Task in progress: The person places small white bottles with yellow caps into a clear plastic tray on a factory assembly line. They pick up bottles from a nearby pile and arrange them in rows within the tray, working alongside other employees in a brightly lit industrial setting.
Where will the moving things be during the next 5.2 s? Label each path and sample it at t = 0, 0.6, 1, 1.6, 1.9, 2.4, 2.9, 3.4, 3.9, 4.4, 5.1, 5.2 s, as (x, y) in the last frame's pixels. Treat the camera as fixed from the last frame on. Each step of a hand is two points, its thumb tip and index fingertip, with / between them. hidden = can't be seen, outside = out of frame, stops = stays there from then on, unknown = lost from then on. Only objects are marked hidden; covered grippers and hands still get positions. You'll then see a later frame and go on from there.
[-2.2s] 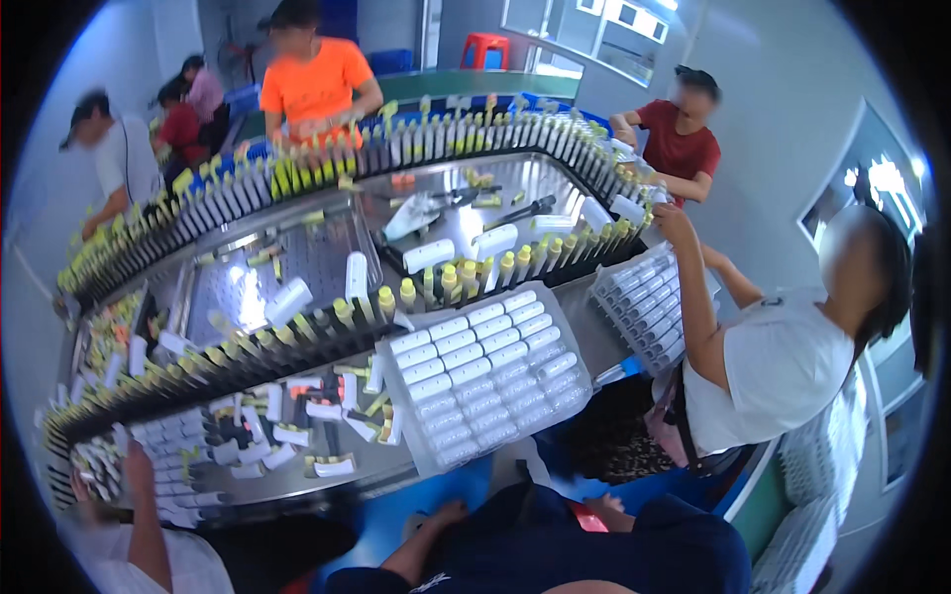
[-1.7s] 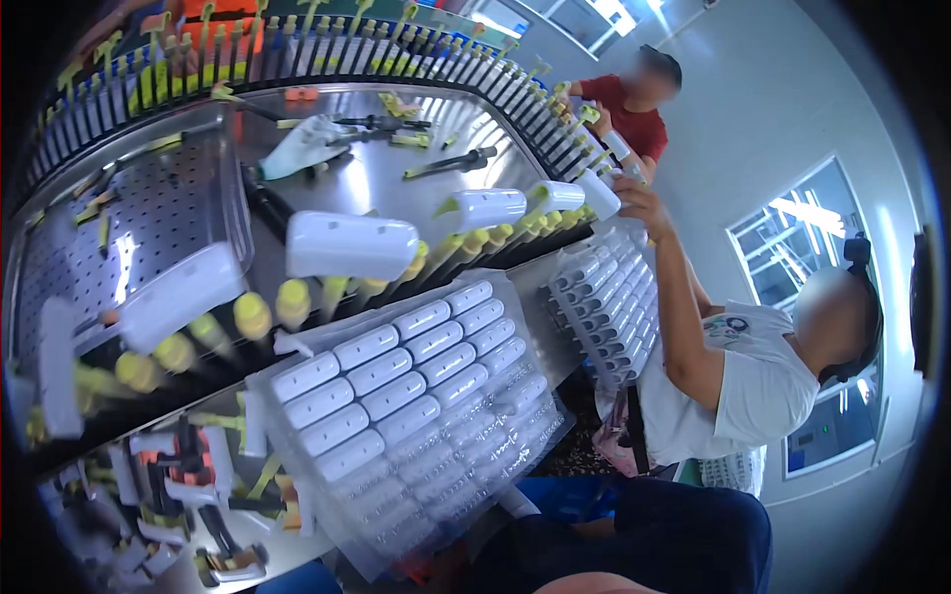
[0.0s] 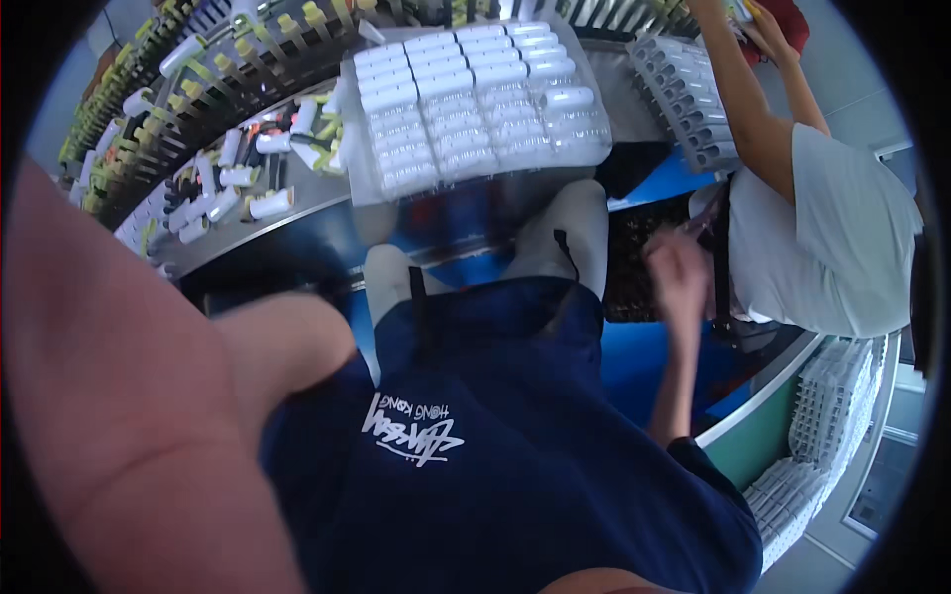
white plastic shell: (389, 98) (389, 98) (389, 98) (414, 77) (438, 83) (540, 3) outside outside outside hidden hidden hidden
white plastic shell: (569, 97) (569, 97) (569, 97) (564, 106) (562, 110) (559, 116) (575, 114) (572, 116) outside outside hidden hidden
white plastic shell: (446, 85) (446, 85) (446, 85) (446, 85) (446, 85) (446, 85) (446, 85) (446, 85) (446, 85) (446, 85) (468, 76) (471, 75)

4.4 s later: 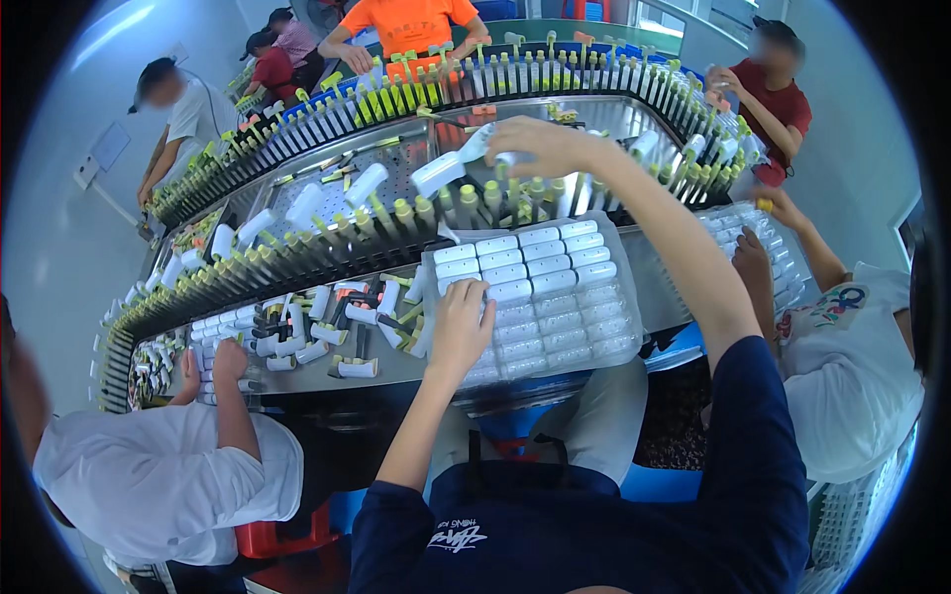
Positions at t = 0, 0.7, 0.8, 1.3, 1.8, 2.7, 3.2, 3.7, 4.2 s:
white plastic shell: (510, 291) (515, 277) (515, 275) (518, 266) (507, 262) (524, 242) (514, 238) (518, 238) (545, 143)
white plastic shell: (554, 281) (554, 281) (554, 281) (554, 281) (541, 284) (577, 261) stops
left hand: (492, 303)/(486, 287) (509, 294)/(505, 275) (510, 297)/(506, 277) (522, 269)/(511, 257) (518, 259)/(501, 242) (535, 239)/(523, 229) (521, 233)/(512, 231) (526, 232)/(516, 228) (561, 135)/(539, 146)
right hand: (509, 175)/(491, 159) (505, 284)/(503, 258) (545, 295)/(545, 277) (539, 293)/(542, 274) (536, 293)/(541, 273) (563, 265)/(574, 253) stops

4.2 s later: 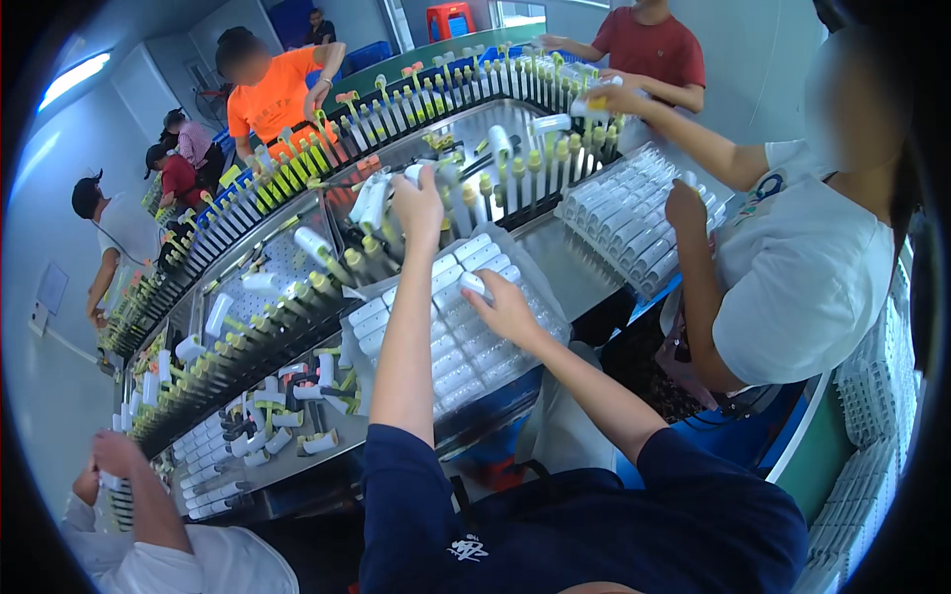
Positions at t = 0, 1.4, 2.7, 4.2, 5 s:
white plastic shell: (475, 284) (471, 286) (333, 232) hidden hidden
white plastic shell: (373, 340) (373, 340) (332, 339) (314, 237) (275, 280)
white plastic shell: (507, 275) (507, 275) (507, 275) (495, 285) (489, 239)
left hand: (427, 164)/(413, 181) (376, 310)/(364, 300) (318, 329)/(322, 317) (334, 228)/(315, 233) (304, 302)/(292, 295)
right hand: (465, 292)/(473, 274) (463, 296)/(472, 277) (341, 273)/(332, 238) (492, 300)/(493, 276) (492, 251)/(504, 227)

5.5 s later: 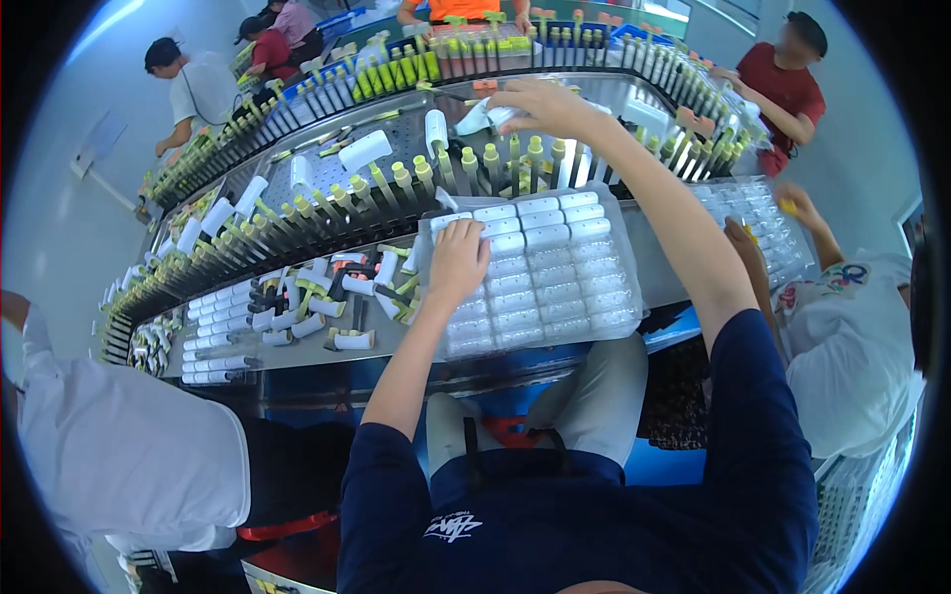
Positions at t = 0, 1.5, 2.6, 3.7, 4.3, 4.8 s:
white plastic shell: (473, 247) (474, 111) hidden hidden hidden hidden
white plastic shell: (547, 236) (544, 235) (538, 212) (574, 106) hidden hidden
left hand: (487, 242)/(482, 229) (479, 122)/(463, 105) (439, 204)/(431, 194) (476, 241)/(468, 227) (475, 234)/(465, 218) (473, 235)/(463, 220)
right hand: (499, 134)/(489, 105) (537, 238)/(537, 229) (536, 219)/(541, 210) (561, 117)/(578, 112) (541, 231)/(544, 213) (523, 242)/(530, 217)

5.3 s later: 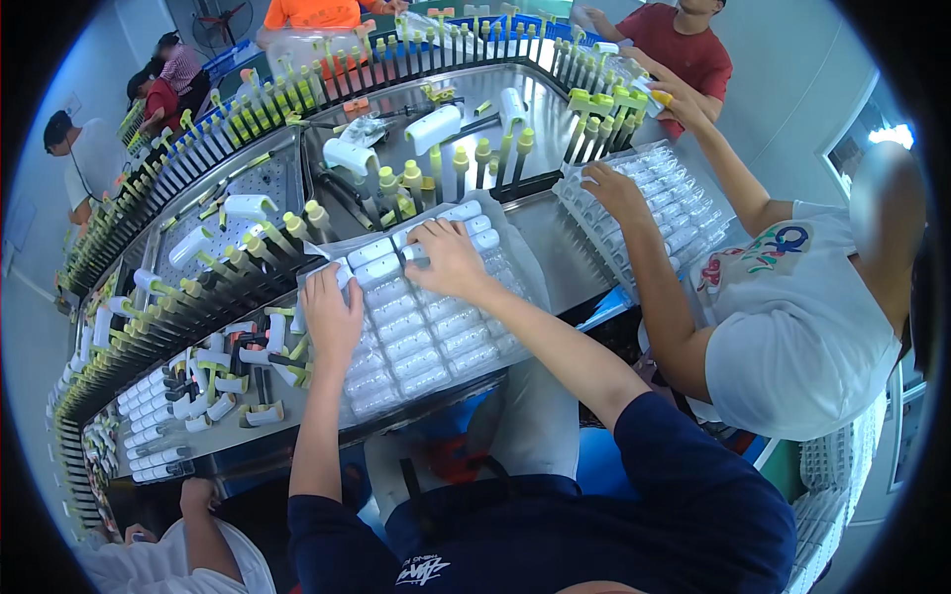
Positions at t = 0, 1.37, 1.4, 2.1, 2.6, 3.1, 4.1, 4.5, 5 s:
white plastic shell: (343, 275) (376, 125) (374, 124) (265, 191) hidden hidden hidden hidden hidden
white plastic shell: (415, 252) (414, 234) (414, 234) (424, 235) (389, 115) hidden hidden hidden hidden
white plastic shell: (377, 269) (377, 269) (377, 269) (377, 269) (377, 269) (391, 256) (310, 160) (250, 196) hidden
white plastic shell: (484, 241) (484, 241) (484, 241) (484, 241) (484, 241) (484, 241) (472, 230) (476, 151) (329, 148)
left hand: (352, 282)/(337, 266) (398, 128)/(371, 129) (394, 132)/(366, 130) (286, 193)/(265, 177) (287, 264)/(275, 254) (396, 251)/(391, 235) (317, 157)/(309, 150) (263, 200)/(244, 198) (363, 267)/(357, 255)
right hand: (410, 268)/(412, 241) (413, 240)/(424, 219) (413, 240)/(424, 219) (414, 238)/(424, 216) (380, 127)/(381, 102) (297, 230)/(288, 182) (464, 232)/(475, 217) (457, 148)/(486, 153) (299, 182)/(314, 160)

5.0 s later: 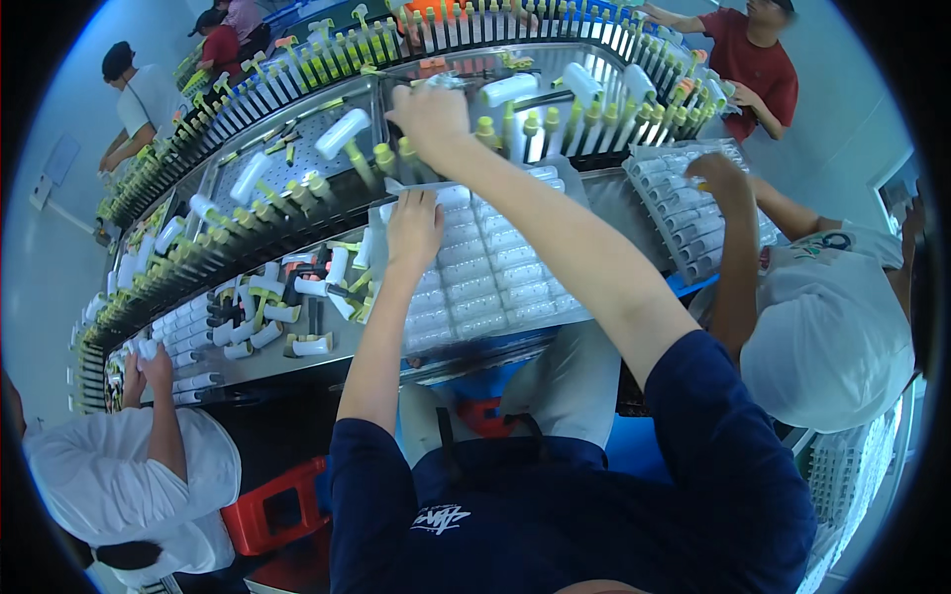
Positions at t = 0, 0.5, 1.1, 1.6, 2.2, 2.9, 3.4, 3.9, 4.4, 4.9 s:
white plastic shell: (423, 92) (353, 126) hidden hidden hidden hidden hidden hidden hidden hidden
white plastic shell: (450, 196) (463, 190) (480, 155) (467, 77) hidden hidden hidden hidden hidden hidden
white plastic shell: (493, 186) (493, 186) (493, 186) (477, 191) (486, 179) (597, 59) (553, 166) (573, 189) (625, 70) (530, 63)
white plastic shell: (403, 209) (403, 209) (403, 209) hidden hidden (415, 209) (459, 59) (407, 101) hidden hidden
left hand: (439, 209)/(435, 197) (477, 195)/(467, 184) (492, 157)/(474, 144) (500, 85)/(479, 78) (427, 188)/(419, 182) (422, 208)/(411, 196) (474, 57)/(449, 59) (421, 112)/(397, 103) (534, 199)/(530, 180) (529, 182)/(526, 170)
right hand: (390, 119)/(407, 101) (355, 199)/(344, 156) (497, 197)/(505, 178) (482, 195)/(490, 178) (482, 184)/(494, 169) (591, 65)/(607, 50) (549, 174)/(558, 155) (573, 196)/(576, 180) (621, 75)/(620, 52) (523, 70)/(524, 61)

